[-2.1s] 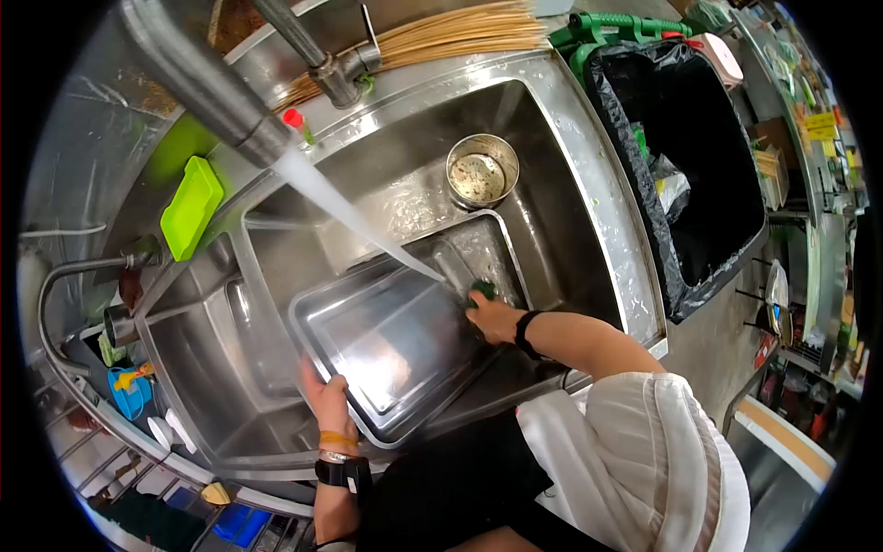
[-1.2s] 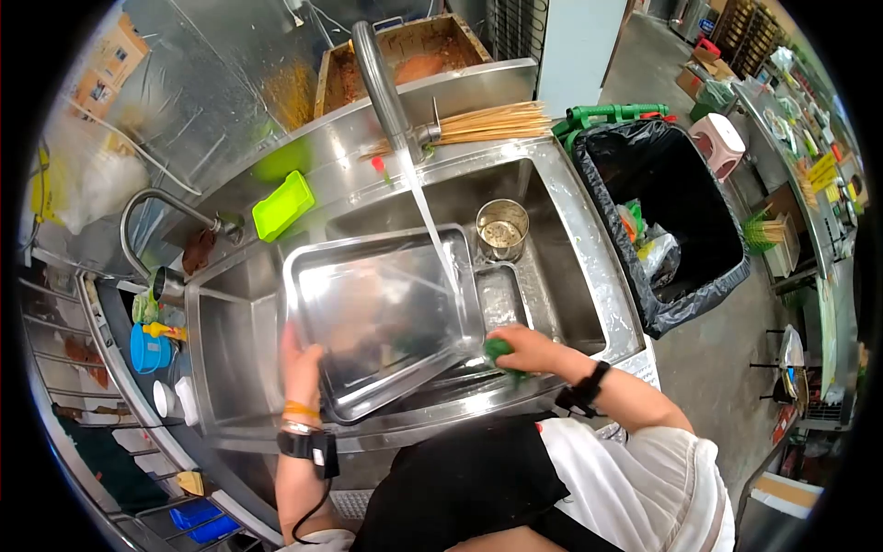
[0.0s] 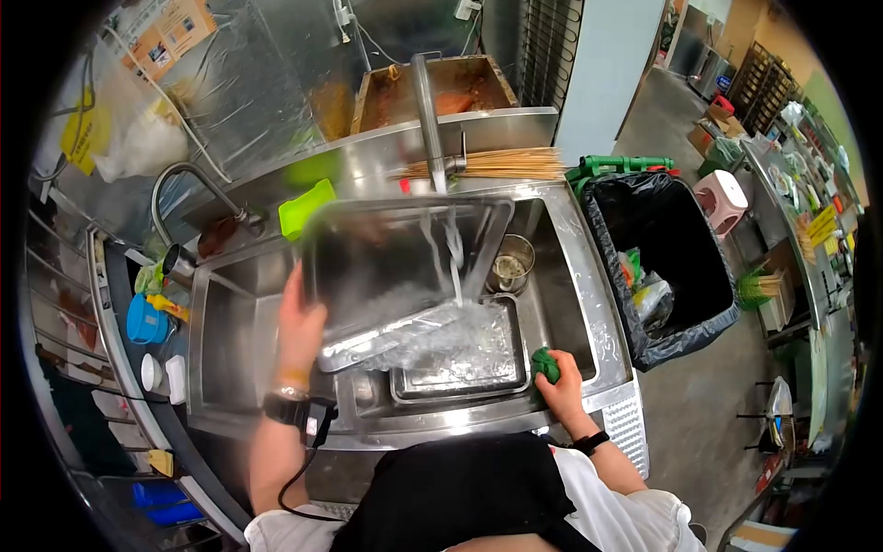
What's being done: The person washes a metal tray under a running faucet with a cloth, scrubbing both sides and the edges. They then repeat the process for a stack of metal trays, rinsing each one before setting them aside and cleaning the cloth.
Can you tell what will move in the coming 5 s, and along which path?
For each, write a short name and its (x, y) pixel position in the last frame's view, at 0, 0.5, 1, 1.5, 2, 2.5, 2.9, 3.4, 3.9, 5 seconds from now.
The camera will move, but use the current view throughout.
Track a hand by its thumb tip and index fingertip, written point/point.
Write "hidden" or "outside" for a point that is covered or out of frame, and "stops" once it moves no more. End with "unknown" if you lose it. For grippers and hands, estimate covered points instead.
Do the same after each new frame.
green cloth: (545, 364) (545, 367) (549, 367) (544, 366) (540, 366) (538, 364) (538, 362) (540, 356) (543, 358) (509, 339)
rectangular metal tray: (400, 280) (451, 271) (464, 260) (441, 269) (210, 335) (292, 360) (306, 335) stops
rectangular metal tray: (458, 352) (458, 352) (458, 352) (458, 352) (458, 352) (458, 352) (457, 349) (464, 356) (460, 353) (440, 344)
left hand: (319, 306)/(305, 262) (408, 254)/(439, 235) (438, 209)/(443, 199) (346, 251)/(383, 230) (144, 355)/(132, 335) (254, 385)/(247, 380) (404, 348)/(400, 342) (401, 369)/(393, 367) (398, 367)/(389, 363) (397, 358)/(398, 337)
right hand: (542, 374)/(550, 355) (541, 377)/(549, 358) (543, 377)/(553, 357) (541, 376)/(548, 356) (538, 375)/(543, 355) (536, 374)/(543, 354) (535, 373)/(541, 350) (536, 370)/(542, 347) (537, 371)/(545, 348) (504, 357)/(508, 331)

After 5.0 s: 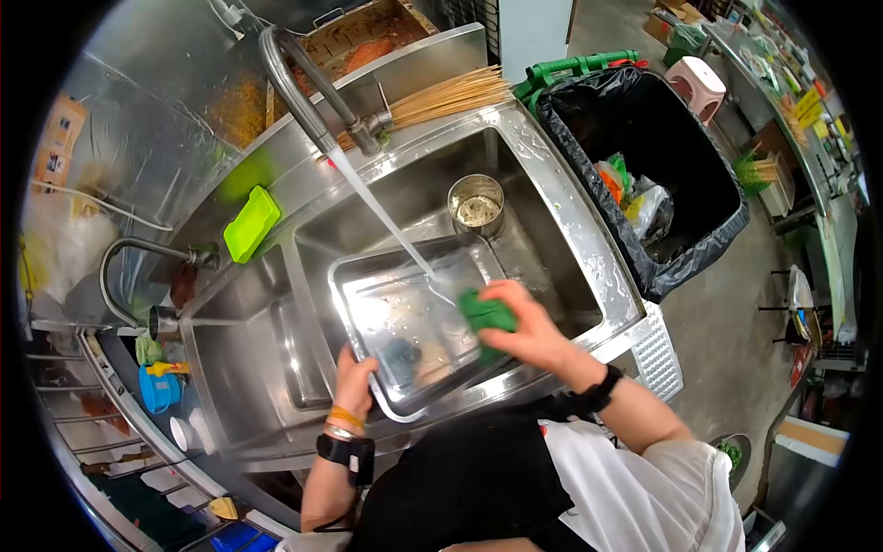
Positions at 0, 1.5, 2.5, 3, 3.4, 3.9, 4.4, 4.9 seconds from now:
green cloth: (486, 316) (457, 294) (544, 284) (460, 322) (486, 321) (421, 247) (440, 346) (406, 276)
rectangular metal tray: (421, 324) (467, 304) (468, 304) (467, 302) (470, 301) (475, 295) (473, 303) (441, 311)
left hand: (374, 362)/(371, 336) (414, 311)/(404, 302) (410, 318)/(398, 306) (411, 315)/(400, 302) (416, 313)/(405, 301) (419, 322)/(412, 311) (418, 326)/(408, 313) (383, 347)/(372, 307)
right hand: (484, 339)/(482, 306) (447, 332)/(444, 309) (541, 322)/(548, 325) (462, 348)/(453, 331) (474, 340)/(472, 329) (397, 264)/(407, 254) (470, 379)/(457, 375) (419, 309)/(405, 289)

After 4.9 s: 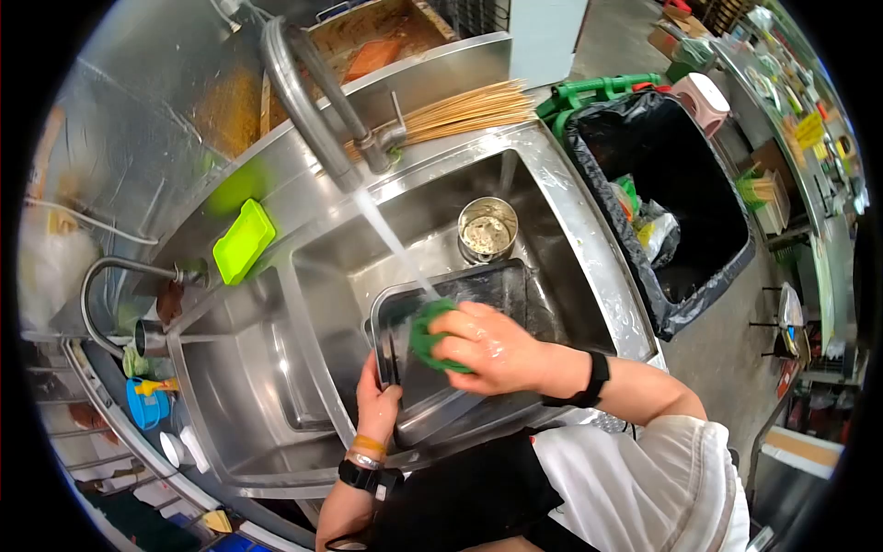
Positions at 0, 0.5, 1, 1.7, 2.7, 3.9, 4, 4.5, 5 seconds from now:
green cloth: (436, 334) (470, 265) (469, 327) (598, 268) (527, 367) (535, 370) (534, 368) (537, 366) (546, 370)
rectangular metal tray: (453, 345) (396, 361) (354, 321) (465, 240) (209, 445) (290, 373) stops
rectangular metal tray: (386, 346) (386, 346) (386, 346) (386, 346) (386, 346) (440, 337) (445, 334) (462, 333) (460, 353)
left hand: (397, 390)/(384, 347) (339, 441)/(307, 391) (321, 441)/(289, 396) (401, 355)/(396, 332) (199, 528)/(173, 517) (385, 326)/(367, 322) (385, 322)/(371, 316) (389, 336)/(380, 333) (405, 364)/(392, 342)
right hand: (449, 368)/(437, 351) (475, 267)/(465, 240) (468, 318)/(467, 315) (590, 270)/(593, 249) (516, 366)/(515, 358) (535, 378)/(538, 356) (535, 377)/(538, 355) (535, 374)/(541, 352) (544, 381)/(555, 357)

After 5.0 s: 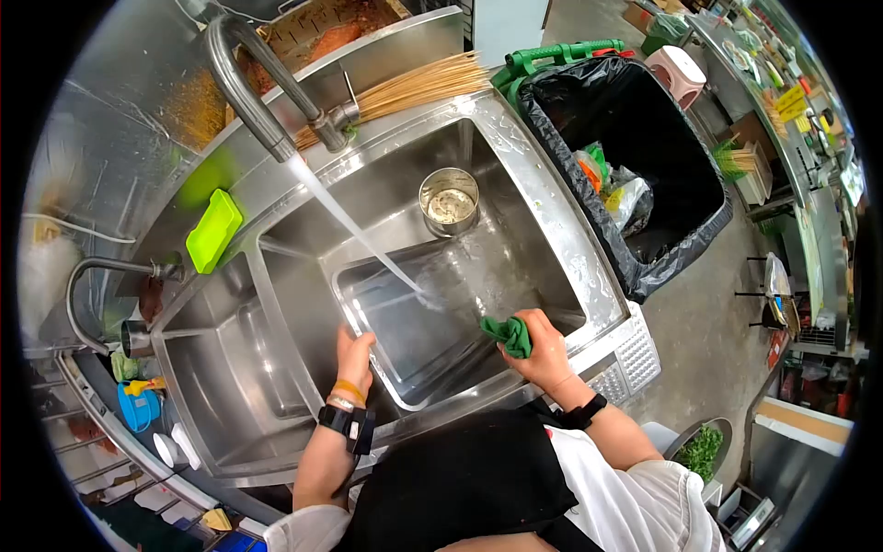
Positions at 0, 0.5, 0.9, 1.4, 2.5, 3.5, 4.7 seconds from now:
green cloth: (508, 334) (507, 326) (335, 306) (316, 303) (426, 317) (465, 298) (553, 294)
rectangular metal tray: (421, 322) (337, 328) (366, 307) (369, 294) (358, 330) (324, 315) (404, 320)
left hand: (369, 337)/(357, 316) (292, 367)/(277, 339) (326, 372)/(306, 336) (328, 366)/(312, 333) (323, 390)/(293, 352) (269, 398)/(234, 362) (324, 427)/(325, 422)
right hand: (506, 346)/(515, 320) (493, 340)/(510, 307) (347, 341)/(322, 313) (319, 332)/(300, 304) (434, 327)/(419, 304) (457, 283)/(454, 279) (551, 270)/(540, 283)

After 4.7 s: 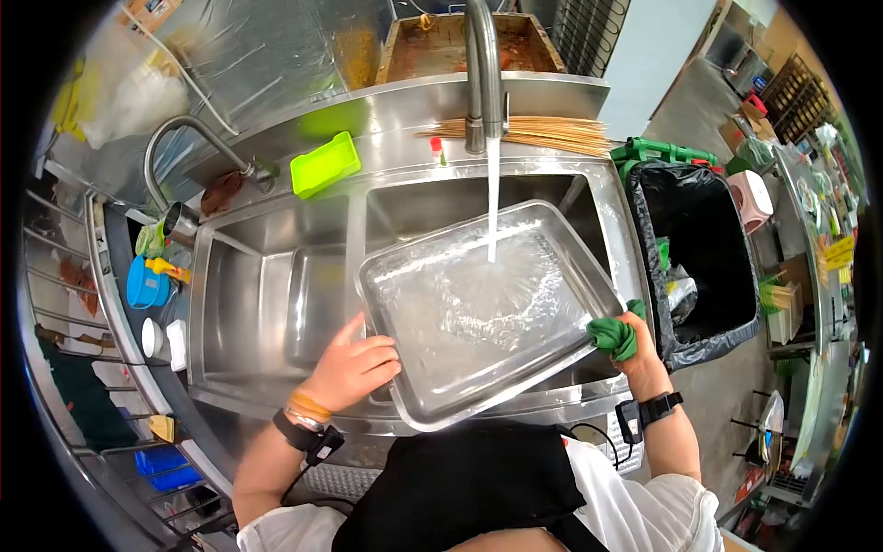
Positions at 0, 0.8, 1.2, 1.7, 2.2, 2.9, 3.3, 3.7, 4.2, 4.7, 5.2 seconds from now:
green cloth: (614, 334) (569, 361) (534, 298) (416, 247) (408, 335) (500, 344) (473, 370) (547, 333) (630, 343) (484, 303) (474, 274)
rectangular metal tray: (490, 312) (455, 303) (463, 317) (455, 302) (464, 297) (438, 308) (467, 325) (494, 341) (505, 276) (478, 290) (460, 313)
left hand: (389, 372)/(395, 368) (361, 326)/(362, 310) (405, 356)/(395, 300) (411, 353)/(383, 285) (395, 340)/(376, 282) (395, 338)/(368, 284) (423, 319)/(384, 285) (470, 339)/(453, 325) (504, 235)/(504, 213) (450, 250)/(448, 239) (416, 283)/(421, 278)
right hand: (619, 315)/(607, 322) (571, 348)/(555, 348) (534, 282)/(556, 269) (416, 251)/(429, 235) (413, 350)/(411, 326) (501, 350)/(494, 328) (476, 397)/(468, 369) (542, 358)/(539, 321) (625, 325)/(628, 323) (475, 333)/(479, 297) (475, 267)/(478, 261)

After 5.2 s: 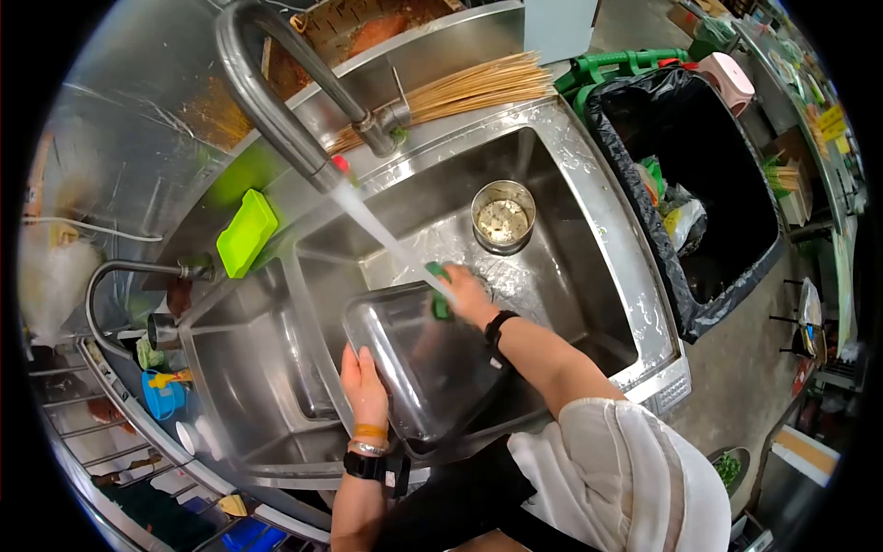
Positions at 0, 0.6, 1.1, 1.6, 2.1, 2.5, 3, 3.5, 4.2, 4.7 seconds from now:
green cloth: (440, 287) (484, 371) (468, 350) (441, 335) (421, 291) (513, 346) (528, 373) (530, 376) (414, 306) (437, 308)
rectangular metal tray: (425, 362) (420, 349) (440, 286) (419, 322) (417, 347) (427, 346) (256, 435) (259, 400) (301, 365) (301, 365)
left hand: (363, 349)/(369, 337) (367, 331)/(370, 315) (436, 260)/(431, 238) (407, 294)/(397, 271) (335, 352)/(333, 345) (358, 341)/(361, 339) (169, 490)/(170, 468) (233, 440)/(214, 429) (363, 339)/(365, 318) (414, 296)/(436, 286)
right hand: (438, 281)/(441, 269) (472, 350)/(466, 366) (459, 359)/(471, 308) (447, 377)/(438, 330) (422, 302)/(431, 279) (509, 346)/(513, 342) (531, 372)/(526, 349) (533, 373)/(530, 350) (420, 288)/(417, 280) (433, 308)/(437, 282)

